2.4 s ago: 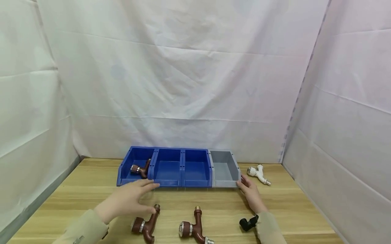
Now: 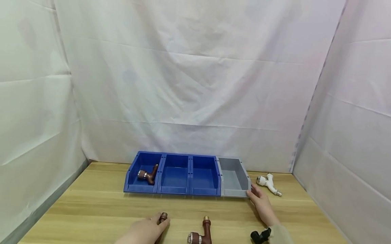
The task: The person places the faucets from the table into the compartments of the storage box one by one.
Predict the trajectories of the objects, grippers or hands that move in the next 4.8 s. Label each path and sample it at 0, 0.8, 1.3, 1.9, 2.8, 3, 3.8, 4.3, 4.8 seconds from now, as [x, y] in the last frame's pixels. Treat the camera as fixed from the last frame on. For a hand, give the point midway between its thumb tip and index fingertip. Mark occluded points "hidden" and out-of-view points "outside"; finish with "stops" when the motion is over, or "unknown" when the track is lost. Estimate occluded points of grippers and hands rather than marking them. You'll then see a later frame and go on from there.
left hand: [169, 237] [169, 240] [169, 242] [168, 242] [169, 242] [169, 242] outside outside [166, 239]

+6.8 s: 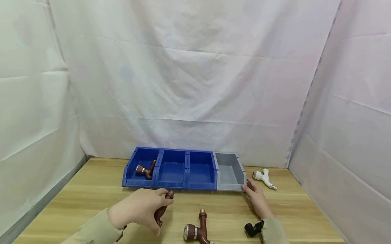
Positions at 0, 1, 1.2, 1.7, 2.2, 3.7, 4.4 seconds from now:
brown faucet: [160, 209] [160, 205] [160, 204] [161, 201] [163, 198] [169, 190] [171, 187]
left hand: [167, 220] [166, 215] [167, 214] [168, 211] [169, 209] [176, 200] [177, 198]

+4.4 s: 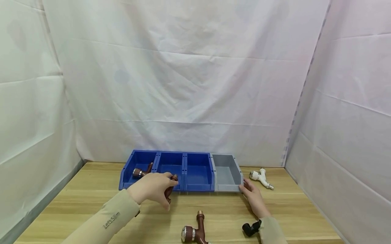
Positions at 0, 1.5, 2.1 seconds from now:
brown faucet: [168, 189] [170, 183] [171, 182]
left hand: [175, 199] [176, 191] [177, 189]

